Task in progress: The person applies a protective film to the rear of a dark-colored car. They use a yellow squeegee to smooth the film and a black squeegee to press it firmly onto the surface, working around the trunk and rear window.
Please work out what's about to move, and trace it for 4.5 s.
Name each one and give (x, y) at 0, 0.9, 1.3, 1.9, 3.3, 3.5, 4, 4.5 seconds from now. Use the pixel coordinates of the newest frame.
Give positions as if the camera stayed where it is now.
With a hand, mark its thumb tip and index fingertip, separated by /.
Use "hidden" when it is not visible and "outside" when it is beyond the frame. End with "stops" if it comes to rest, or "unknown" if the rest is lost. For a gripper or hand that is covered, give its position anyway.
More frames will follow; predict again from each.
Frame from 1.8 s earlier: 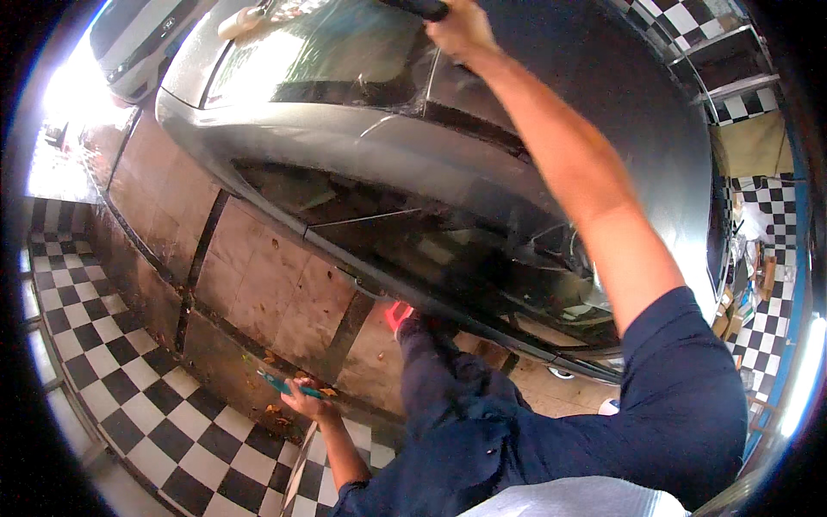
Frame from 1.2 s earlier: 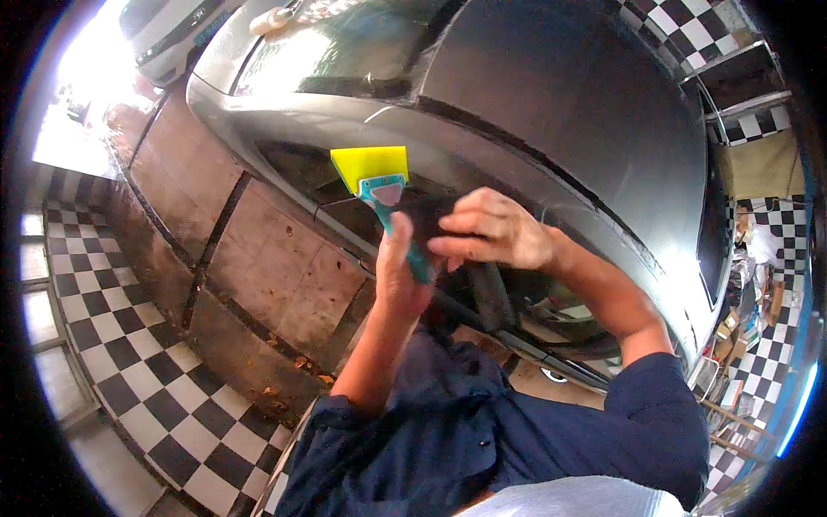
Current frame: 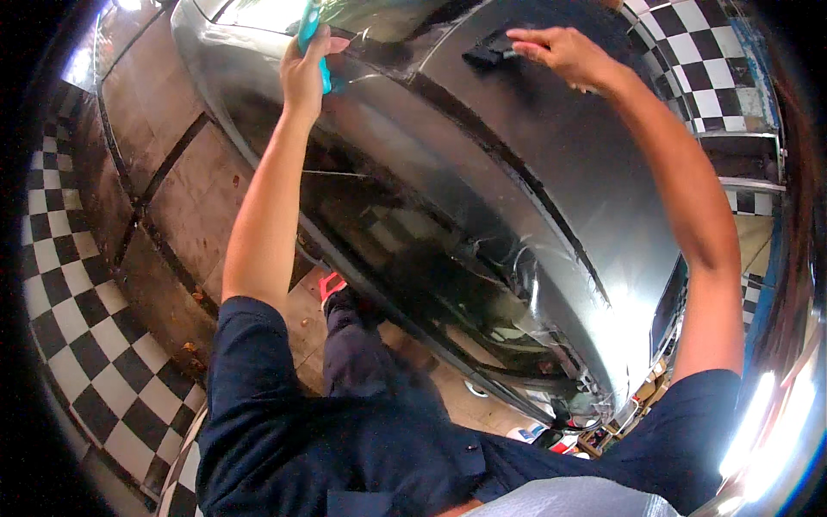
black squeegee: (504, 50) (474, 24) (644, 228) (647, 200) outside (599, 15) (590, 40) (621, 67)
left hand: (323, 30)/(331, 35) (335, 28)/(341, 36) (323, 36)/(330, 43) (319, 36)/(329, 46) (321, 43)/(327, 53) stops
right hand: (516, 48)/(511, 33) (484, 20)/(480, 7) (650, 248)/(656, 225) (654, 213)/(655, 196) outside (590, 13)/(582, 7) (594, 37)/(587, 29) (625, 60)/(616, 49)

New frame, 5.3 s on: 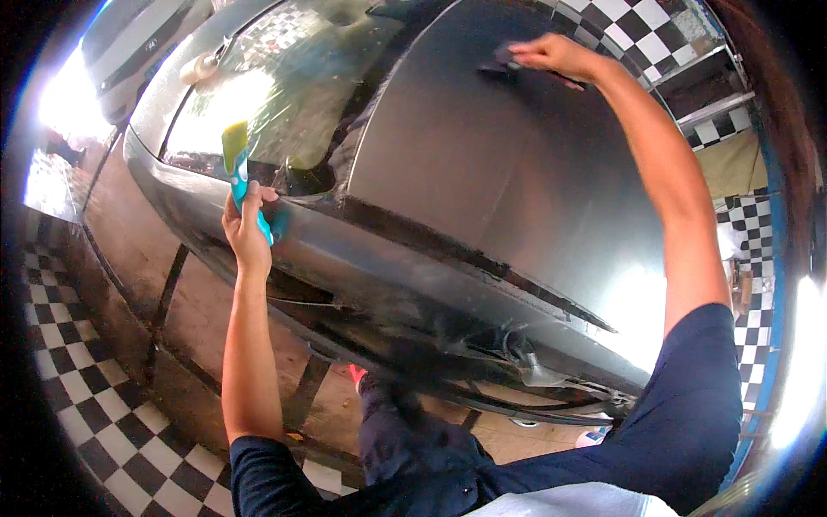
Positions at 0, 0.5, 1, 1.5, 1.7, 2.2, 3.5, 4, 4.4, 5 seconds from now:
teal-handled squeegee with yellow blade: (240, 180) (243, 176) (240, 174) (238, 177) (237, 177) (237, 179) (231, 177) (224, 172) (232, 156) (197, 165)
black squeegee: (514, 59) (635, 122) (612, 173) (566, 31) (514, 14) outside (333, 31) (380, 88) (644, 243) (460, 219)
left hand: (252, 185)/(264, 191) (254, 182)/(266, 186) (252, 181)/(264, 186) (252, 185)/(262, 188) (247, 189)/(260, 193) (253, 184)/(266, 188) (242, 191)/(256, 196) (244, 183)/(253, 180) (240, 176)/(254, 177) (196, 185)/(218, 179)
right hand: (522, 59)/(514, 51) (649, 133)/(631, 102) (607, 182)/(624, 161) (554, 48)/(561, 55) (498, 18)/(504, 12) (479, 6)/(480, 7) (323, 52)/(338, 41) (387, 123)/(386, 96) (611, 248)/(617, 230) (466, 255)/(480, 217)

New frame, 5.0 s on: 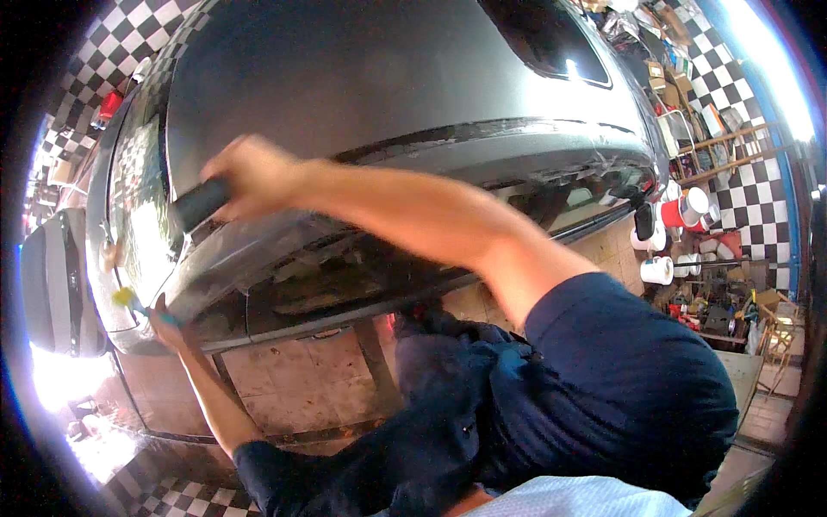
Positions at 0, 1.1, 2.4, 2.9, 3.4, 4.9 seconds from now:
teal-handled squeegee with yellow blade: (141, 308) (289, 481) (129, 299) (141, 296) stops
black squeegee: (207, 199) (520, 35) (225, 117) (218, 84) (198, 140) (261, 69)
left hand: (149, 317)/(158, 301) (290, 480)/(292, 468) (147, 299)/(149, 297) (154, 293)/(160, 282) stops
right hand: (229, 210)/(222, 182) (496, 49)/(497, 37) (227, 137)/(230, 120) (209, 116)/(217, 108) (185, 158)/(197, 149) (242, 65)/(249, 53)

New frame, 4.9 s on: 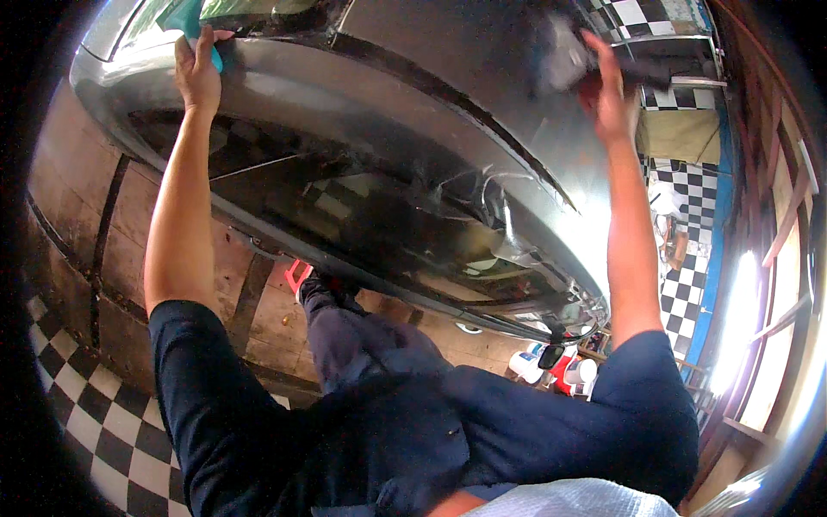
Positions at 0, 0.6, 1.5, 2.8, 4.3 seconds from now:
black squeegee: (588, 62) (557, 170) (529, 90) (527, 90) (534, 70)
right hand: (602, 53)/(585, 38) (568, 192)/(568, 167) (535, 110)/(519, 78) (532, 109)/(515, 78) (521, 58)/(524, 60)

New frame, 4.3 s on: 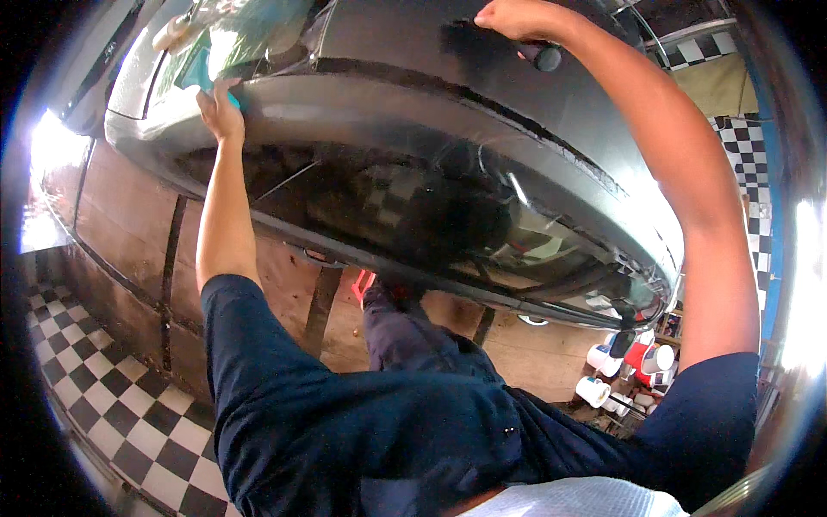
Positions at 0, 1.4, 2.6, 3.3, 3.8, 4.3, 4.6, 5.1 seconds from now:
teal-handled squeegee with yellow blade: (200, 72) (214, 63) (205, 78) (202, 79) (200, 81) (206, 78) stops
black squeegee: (510, 39) (518, 65) (448, 22) outside outside outside outside outside
left hand: (225, 79)/(233, 78) (230, 75)/(231, 78) (221, 91)/(236, 87) (218, 90)/(223, 91) (215, 92)/(219, 93) (220, 89)/(223, 89) stops
right hand: (492, 31)/(499, 33) (497, 58)/(514, 65) (480, 51)/(444, 17) outside outside outside outside outside

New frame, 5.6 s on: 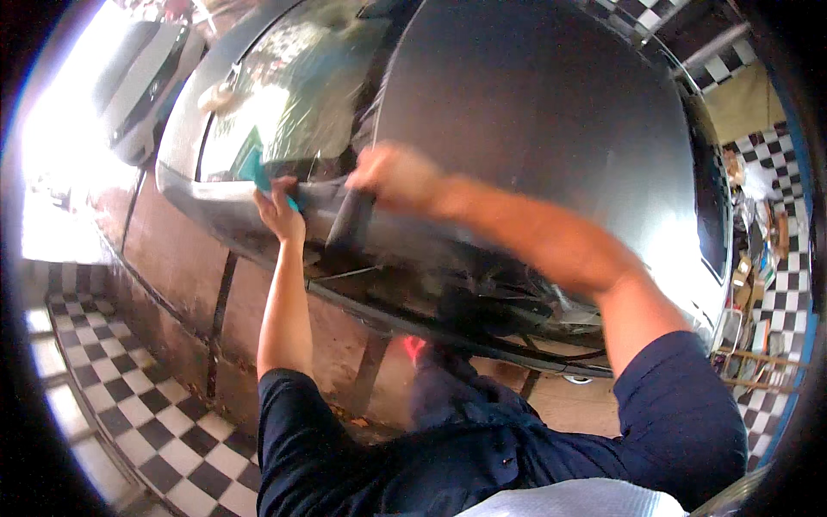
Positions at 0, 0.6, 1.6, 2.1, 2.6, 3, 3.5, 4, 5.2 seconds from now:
teal-handled squeegee with yellow blade: (256, 169) (249, 179) (244, 179) (247, 181) (247, 172) (248, 179) (248, 176) (236, 188) (251, 177)
black squeegee: (355, 207) (666, 181) (419, 153) (550, 119) (687, 218) (514, 142) (622, 71) (644, 50) outside
left hand: (274, 188)/(277, 185) (266, 185)/(269, 184) (263, 191)/(269, 185) (262, 188)/(272, 188) (265, 186)/(268, 182) (272, 183)/(273, 185) (266, 192)/(278, 186) (252, 206)/(264, 203) (262, 197)/(273, 194)
right hand: (374, 193)/(356, 187) (662, 167)/(665, 155) (446, 163)/(439, 135) (553, 131)/(560, 113) (657, 212)/(672, 197) (534, 158)/(533, 143) (597, 80)/(599, 69) (636, 63)/(643, 62) outside

